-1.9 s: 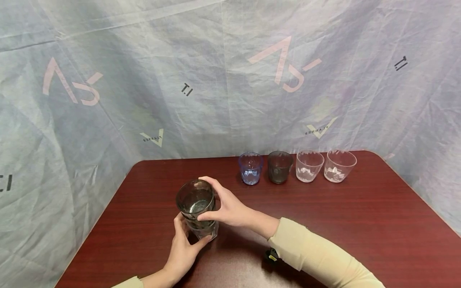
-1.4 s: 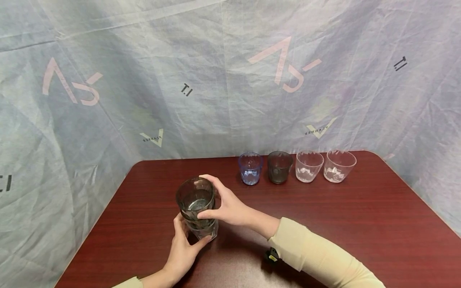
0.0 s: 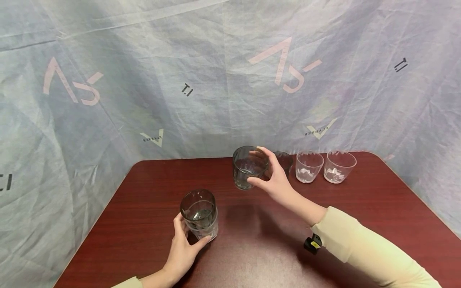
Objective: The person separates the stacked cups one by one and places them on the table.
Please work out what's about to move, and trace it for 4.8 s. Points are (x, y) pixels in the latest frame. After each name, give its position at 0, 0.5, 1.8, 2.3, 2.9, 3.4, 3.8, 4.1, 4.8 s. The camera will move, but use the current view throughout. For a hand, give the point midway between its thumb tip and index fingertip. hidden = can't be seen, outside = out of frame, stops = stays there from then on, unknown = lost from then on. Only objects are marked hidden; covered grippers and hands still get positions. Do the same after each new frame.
smoky gray cup: (249, 167) (257, 179) (252, 191) stops
right hand: (252, 163) (260, 175) (258, 181) (239, 171) (209, 195) (203, 206) stops

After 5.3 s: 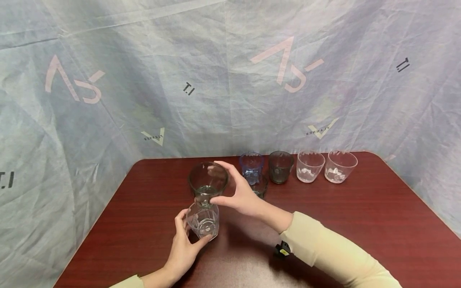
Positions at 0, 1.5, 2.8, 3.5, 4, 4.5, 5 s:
smoky gray cup: (208, 184) (296, 166) (286, 189) (287, 190) (289, 193) stops
clear plastic cup: (203, 222) (203, 222) (203, 222) (201, 218) (209, 204) (226, 177) (253, 165)
left hand: (201, 223) (201, 223) (200, 222) (200, 220) (204, 203) (220, 175) (248, 161)
right hand: (212, 181) (301, 164) (292, 186) (292, 186) (292, 186) (292, 186) (303, 181)

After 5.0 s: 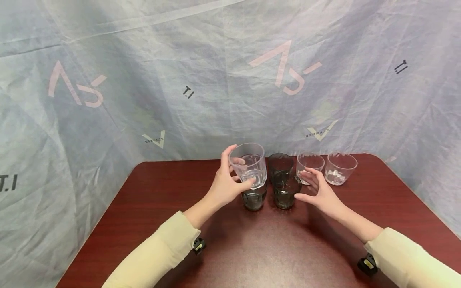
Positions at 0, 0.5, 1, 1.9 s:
clear plastic cup: (249, 166) (277, 164) (308, 166) (324, 179)
left hand: (246, 163) (276, 160) (309, 161) (325, 175)
right hand: (302, 183) (329, 181) (360, 188) (381, 199)

